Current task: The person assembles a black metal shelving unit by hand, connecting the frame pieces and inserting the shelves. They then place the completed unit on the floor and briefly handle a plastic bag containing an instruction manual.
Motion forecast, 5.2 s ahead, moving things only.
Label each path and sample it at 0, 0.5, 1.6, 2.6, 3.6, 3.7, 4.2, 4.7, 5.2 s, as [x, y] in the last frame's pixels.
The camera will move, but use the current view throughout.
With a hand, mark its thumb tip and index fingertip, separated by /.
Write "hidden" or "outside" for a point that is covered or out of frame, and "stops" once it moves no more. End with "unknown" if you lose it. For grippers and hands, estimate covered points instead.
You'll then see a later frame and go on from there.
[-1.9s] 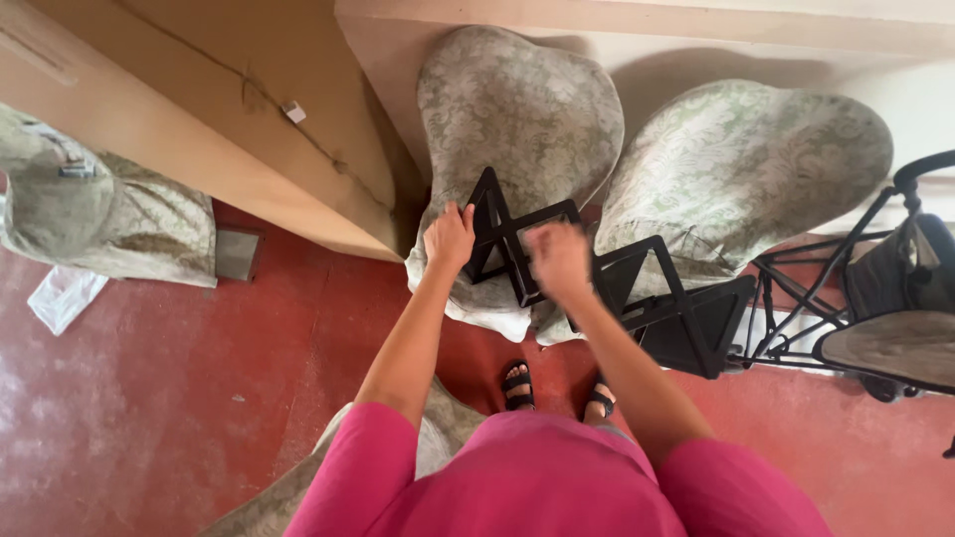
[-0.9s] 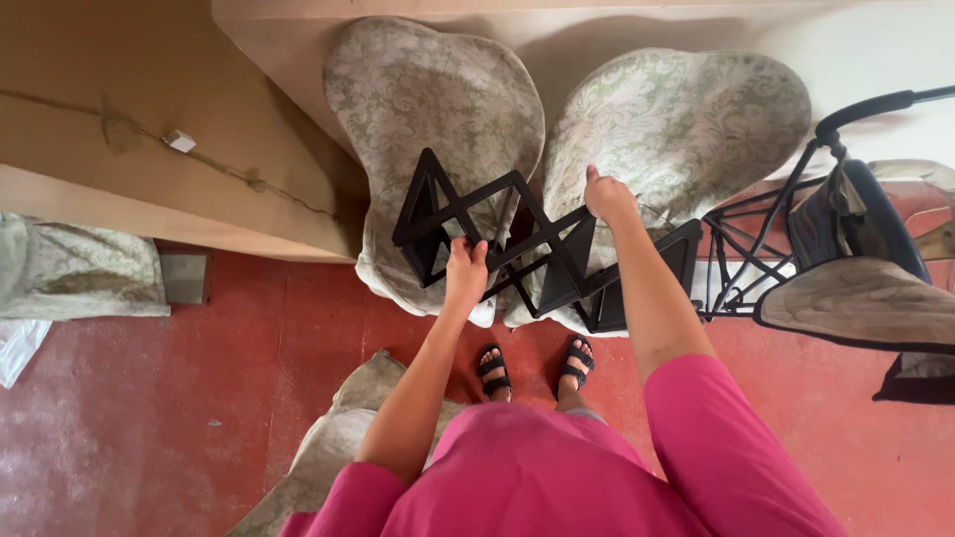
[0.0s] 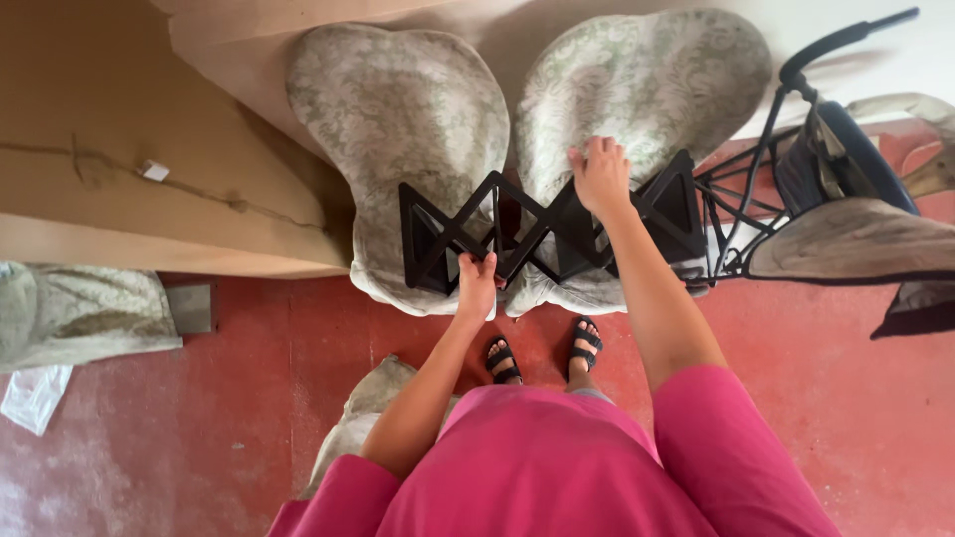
black folding shelf rack: [545, 231] [544, 225] [751, 400] [864, 467] [859, 465] [861, 467] [858, 464] [870, 470] [861, 465]
left hand: [491, 253]/[484, 255] [492, 245]/[484, 248] [688, 382]/[677, 364] [833, 426]/[833, 411] [843, 404]/[810, 420] [844, 405]/[811, 421] [838, 404]/[811, 419] [919, 432]/[901, 425] [890, 423]/[860, 419]
right hand: [572, 148]/[585, 148] [570, 198]/[587, 185] [888, 504]/[868, 519] outside outside outside outside outside outside

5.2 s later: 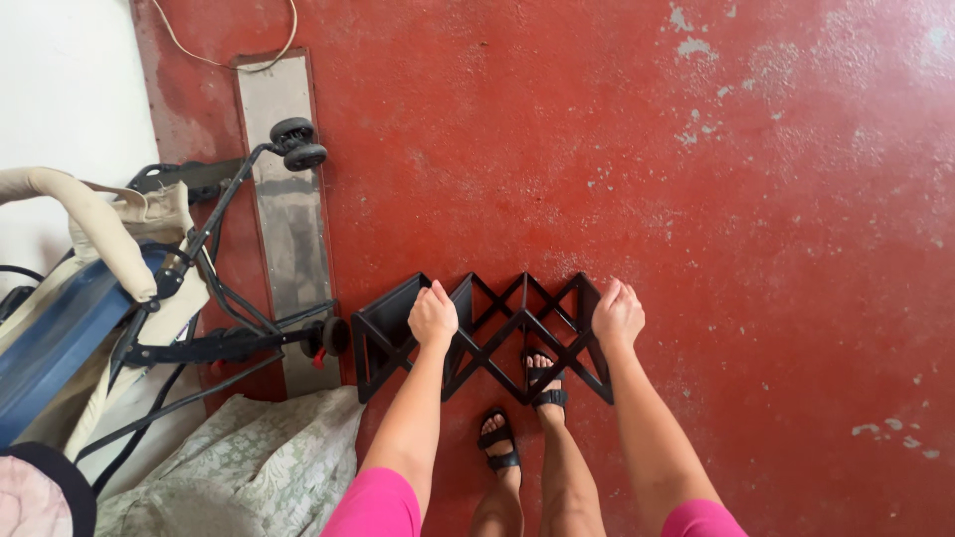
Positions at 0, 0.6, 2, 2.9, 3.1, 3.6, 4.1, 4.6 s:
black folding shelf rack: [489, 334] [494, 343] [470, 380] [485, 383] [487, 375] [492, 378] [491, 376] [508, 379]
left hand: [436, 281]/[439, 298] [463, 307]/[447, 298] [379, 432]/[388, 432] [317, 418]/[360, 406] [329, 416]/[368, 403] [339, 415]/[374, 404] [340, 413]/[373, 402] [358, 402]/[380, 396]
right hand: [616, 281]/[609, 291] [558, 289]/[562, 285] [453, 320]/[458, 318] [353, 320]/[373, 337] [357, 320]/[375, 343] [362, 323]/[377, 331] [360, 321]/[377, 339] [376, 328]/[388, 327]

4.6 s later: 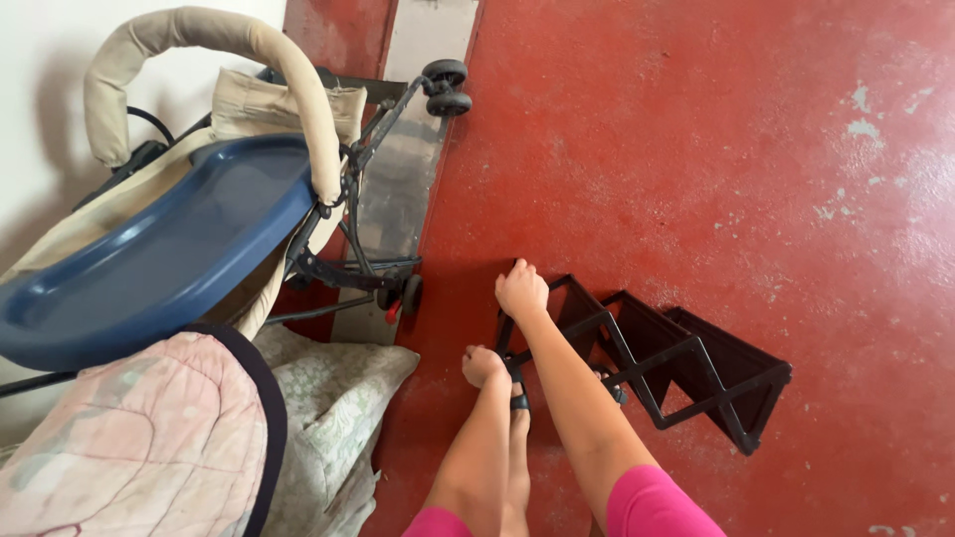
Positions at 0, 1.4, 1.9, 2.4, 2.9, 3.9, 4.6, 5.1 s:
black folding shelf rack: [642, 355] [558, 216] [546, 240] [553, 228] [548, 233] [551, 257] [553, 246] [546, 249]
left hand: [468, 345]/[489, 344] [563, 353]/[560, 336] [530, 337]/[549, 351] [526, 323]/[547, 344] [528, 340]/[537, 346] [500, 281]/[522, 299] [507, 261]/[519, 279] [481, 190]/[492, 211]
right hand: [508, 274]/[516, 276] [631, 306]/[633, 308] [622, 304]/[621, 325] [624, 300]/[621, 324] [624, 307]/[619, 325] [604, 255]/[602, 266] [600, 251]/[601, 266] [571, 161]/[572, 184]

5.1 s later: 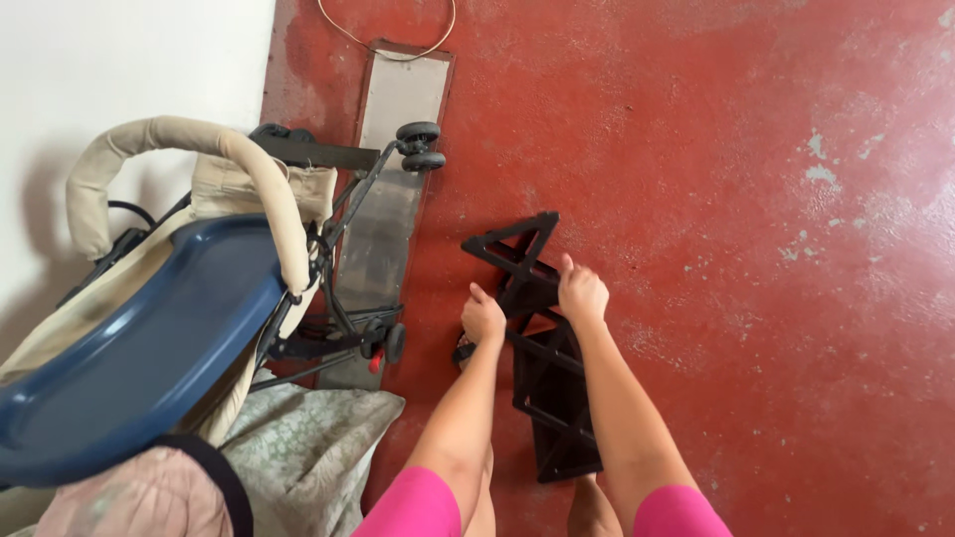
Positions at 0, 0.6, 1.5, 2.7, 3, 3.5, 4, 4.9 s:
black folding shelf rack: [540, 346] [538, 331] [529, 312] [532, 298] [534, 297] [533, 291] [565, 331] [569, 375]
left hand: [473, 281]/[485, 298] [472, 273]/[495, 297] [466, 189]/[471, 215] [469, 188]/[475, 214] [468, 187]/[474, 216] [466, 187]/[473, 215] [553, 276]/[547, 274] [557, 351]/[549, 337]
right hand: [567, 257]/[570, 275] [573, 261]/[573, 282] [541, 165]/[546, 199] [545, 164]/[545, 188] [547, 164]/[548, 192] [542, 163]/[543, 185] [641, 309]/[660, 318] [691, 390]/[684, 359]

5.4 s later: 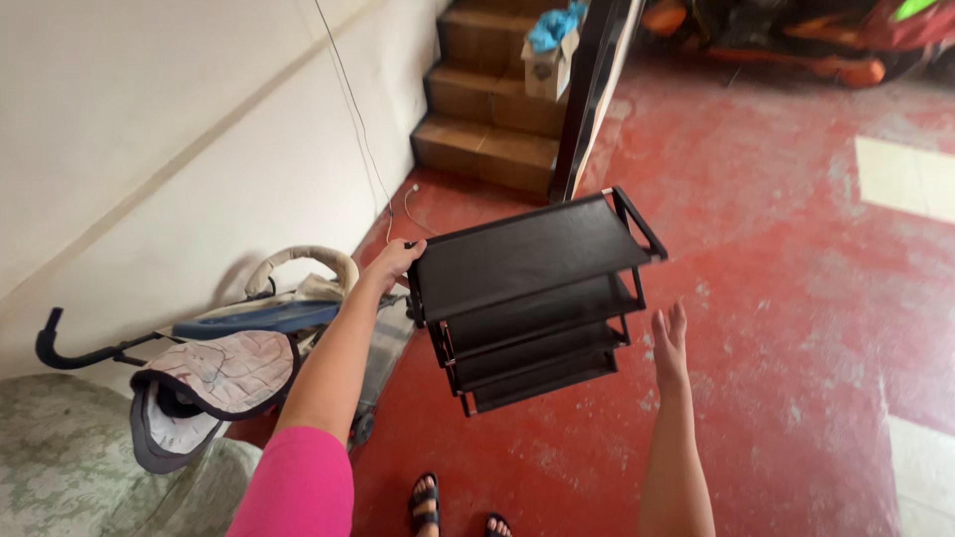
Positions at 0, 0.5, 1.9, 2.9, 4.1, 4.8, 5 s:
black folding shelf rack: [530, 298] [522, 322] outside outside outside hidden hidden
left hand: [425, 241]/[427, 259] [371, 204]/[376, 232] outside outside outside unknown
right hand: [659, 315]/[678, 303] [640, 264]/[638, 270] outside outside outside unknown

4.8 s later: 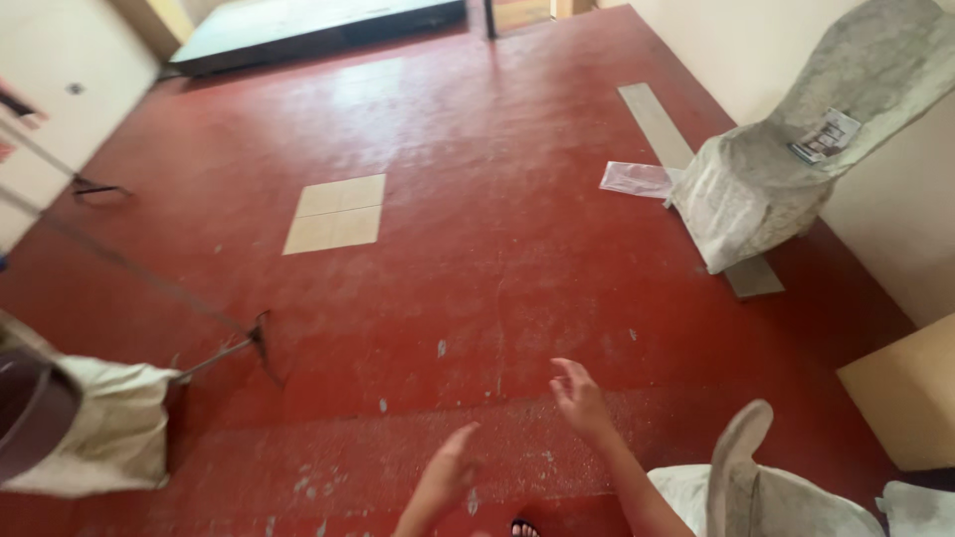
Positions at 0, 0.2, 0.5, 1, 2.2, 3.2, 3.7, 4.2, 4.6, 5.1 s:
clear plastic bag: [639, 180] [639, 180] [639, 180] [639, 180] [567, 201] [595, 129] [590, 99] [627, 117] [660, 121] [616, 122]
left hand: [478, 461]/[475, 420] [452, 365]/[447, 337] [476, 280]/[483, 255] [531, 180]/[537, 162] [537, 130]/[523, 116] [580, 73]/[582, 69] [595, 28]/[609, 23] [613, 76]/[608, 89] [682, 73]/[691, 50] [619, 53]/[631, 45]
right hand: [554, 383]/[556, 362] [533, 321]/[535, 303] [571, 275]/[580, 261] [595, 202]/[603, 196] [550, 167]/[544, 169] [611, 100]/[616, 105] [669, 87]/[655, 102] [728, 68]/[724, 71] [704, 71]/[709, 73] [649, 63]/[650, 49]

